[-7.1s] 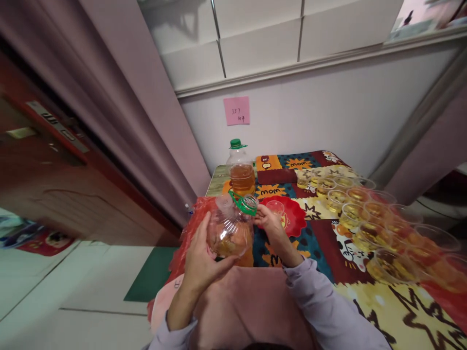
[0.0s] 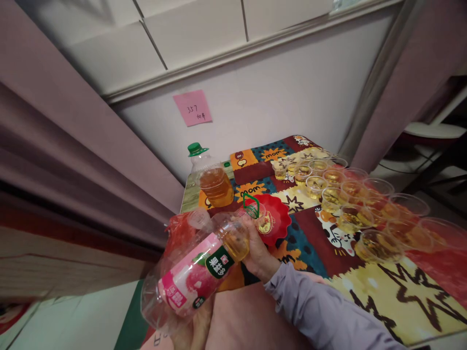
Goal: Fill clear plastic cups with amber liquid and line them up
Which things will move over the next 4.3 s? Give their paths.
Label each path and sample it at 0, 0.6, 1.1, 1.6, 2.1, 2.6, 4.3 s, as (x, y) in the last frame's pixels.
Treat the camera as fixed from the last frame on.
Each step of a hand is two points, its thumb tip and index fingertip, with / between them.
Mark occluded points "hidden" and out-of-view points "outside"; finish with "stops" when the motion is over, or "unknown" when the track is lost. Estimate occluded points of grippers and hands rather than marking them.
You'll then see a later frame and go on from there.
left hand: (164, 297)/(188, 269) (163, 301)/(177, 270) (168, 295)/(183, 268) (167, 299)/(183, 269) (169, 301)/(184, 268) (163, 301)/(183, 268) (166, 296)/(179, 267)

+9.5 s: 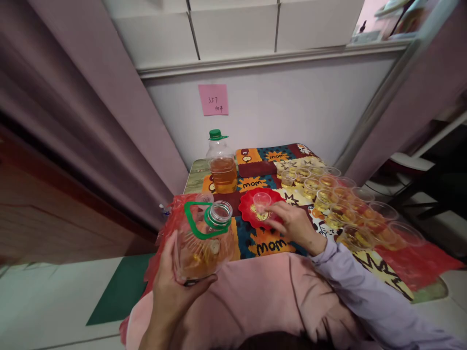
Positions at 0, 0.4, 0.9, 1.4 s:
large plastic bottle with pink label and green handle: (207, 243) (213, 237) (217, 229) (218, 240)
left hand: (211, 268)/(174, 233) (222, 263)/(185, 226) (224, 256)/(190, 220) (190, 246)/(177, 232)
right hand: (266, 219)/(263, 212) (270, 233)/(269, 237) (253, 211)/(250, 193) (237, 219)/(235, 205)

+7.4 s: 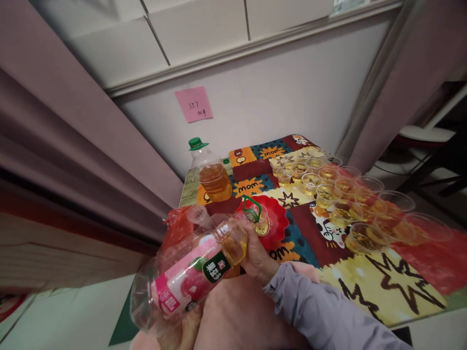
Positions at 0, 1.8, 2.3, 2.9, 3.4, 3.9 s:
large plastic bottle with pink label and green handle: (191, 273) (192, 273) (192, 273) (201, 272) (197, 278) (200, 276)
left hand: (164, 305)/(177, 275) (156, 299)/(178, 271) (154, 295)/(174, 271) (157, 301)/(153, 274) (203, 315)/(165, 258) (206, 307)/(167, 258)
right hand: (240, 219)/(231, 222) (239, 219)/(230, 221) (239, 218)/(230, 221) (216, 244)/(216, 234) (215, 261)/(216, 226) (253, 224)/(254, 203)

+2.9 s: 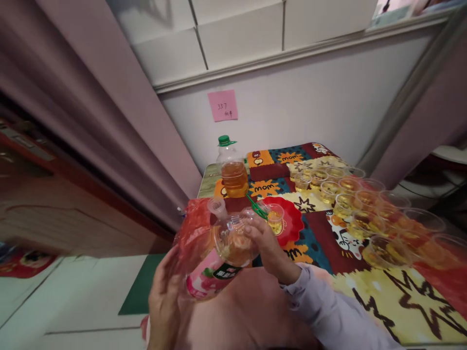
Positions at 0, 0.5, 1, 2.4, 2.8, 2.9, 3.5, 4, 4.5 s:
large plastic bottle with pink label and green handle: (221, 253) (216, 257) (218, 257) (215, 257) (220, 258) (221, 258) (227, 265) stops
clear plastic cup: (275, 218) (275, 218) (272, 217) (308, 186) (306, 189) (306, 186) hidden hidden hidden
clear plastic cup: (217, 207) (217, 207) (217, 207) (217, 207) (217, 207) (217, 207) (216, 212) (217, 212) (218, 185)
left hand: (181, 271)/(177, 249) (220, 290)/(190, 235) (221, 285)/(191, 236) (218, 281)/(190, 235) unknown
right hand: (240, 227)/(238, 221) (242, 241)/(242, 213) (268, 221)/(270, 201) (306, 192)/(308, 177) (305, 191)/(310, 179) (303, 188)/(309, 177) (225, 212)/(220, 207) (224, 211)/(226, 210) (227, 192)/(231, 192)

